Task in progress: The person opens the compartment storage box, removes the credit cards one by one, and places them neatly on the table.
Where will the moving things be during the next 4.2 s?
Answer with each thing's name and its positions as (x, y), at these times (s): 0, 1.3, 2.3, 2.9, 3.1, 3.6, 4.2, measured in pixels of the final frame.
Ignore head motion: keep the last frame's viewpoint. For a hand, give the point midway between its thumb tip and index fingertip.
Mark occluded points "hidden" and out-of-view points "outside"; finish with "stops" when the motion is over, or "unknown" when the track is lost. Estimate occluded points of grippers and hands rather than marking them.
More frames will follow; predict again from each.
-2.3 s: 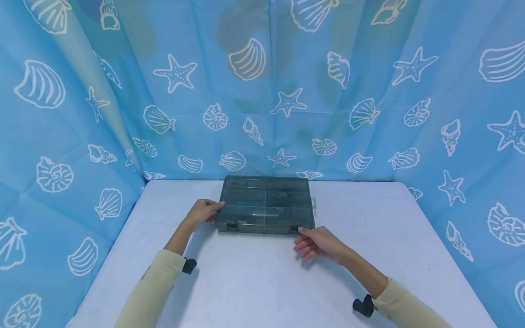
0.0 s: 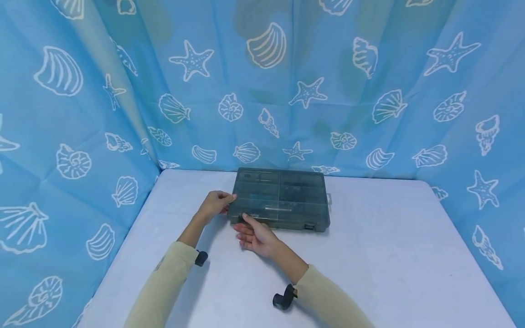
translucent gray storage box lid: (280, 195) (280, 195) (279, 193) (281, 158) (282, 154) (282, 147) (283, 146)
left hand: (239, 195) (240, 195) (236, 188) (235, 155) (236, 149) (239, 146) (239, 168)
right hand: (245, 217) (245, 220) (331, 200) (340, 156) (340, 148) (337, 144) (319, 162)

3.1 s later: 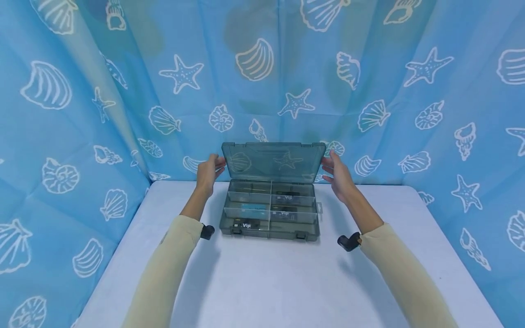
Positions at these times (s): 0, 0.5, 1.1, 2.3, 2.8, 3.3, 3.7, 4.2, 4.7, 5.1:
black VIP card: (289, 198) (289, 198) (289, 198) (286, 195) (282, 193) (282, 192) (294, 186) (327, 190) (331, 203) (330, 203)
left hand: (227, 158) (230, 155) (231, 177) (229, 206) stops
right hand: (329, 155) (326, 151) (309, 169) (299, 180) (296, 185) (295, 187) (309, 180) (339, 185) (345, 196) (341, 201)

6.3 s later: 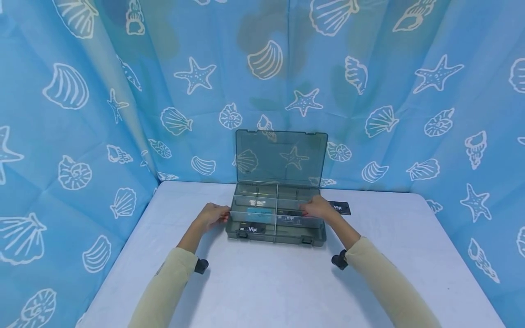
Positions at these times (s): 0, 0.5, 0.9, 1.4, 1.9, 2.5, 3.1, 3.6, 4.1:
black VIP card: (289, 218) (290, 213) (293, 207) (333, 202) (343, 220) (340, 222) stops
right hand: (305, 206) (303, 206) (307, 200) (345, 195) (356, 212) (350, 216) (349, 215) (295, 194) (260, 204)

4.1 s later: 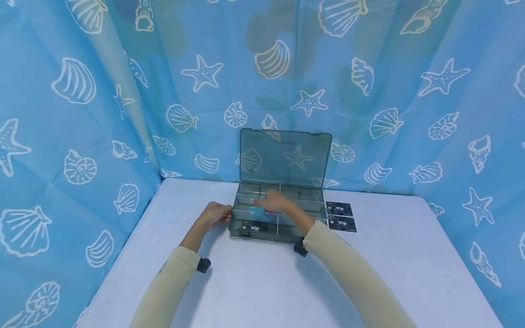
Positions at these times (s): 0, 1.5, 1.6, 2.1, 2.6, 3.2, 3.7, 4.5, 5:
teal VIP card: (256, 211) (246, 209) (246, 208) (254, 200) (303, 201) (346, 230) (346, 240) stops
right hand: (263, 203) (259, 199) (260, 201) (268, 195) (317, 196) (357, 225) (357, 236) (318, 207) (265, 209)

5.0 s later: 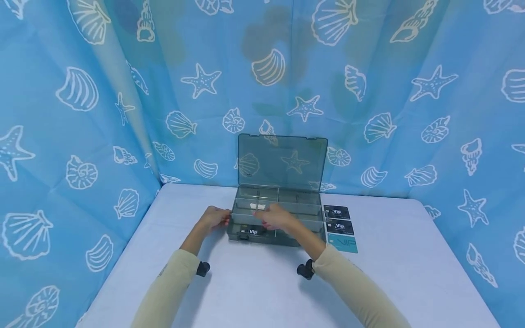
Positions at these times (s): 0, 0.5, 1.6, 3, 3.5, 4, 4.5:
black VIP card: (253, 231) (250, 231) (247, 230) (255, 218) (305, 230) (342, 251) hidden
right hand: (262, 212) (260, 213) (259, 212) (271, 213) (321, 223) (356, 247) unknown

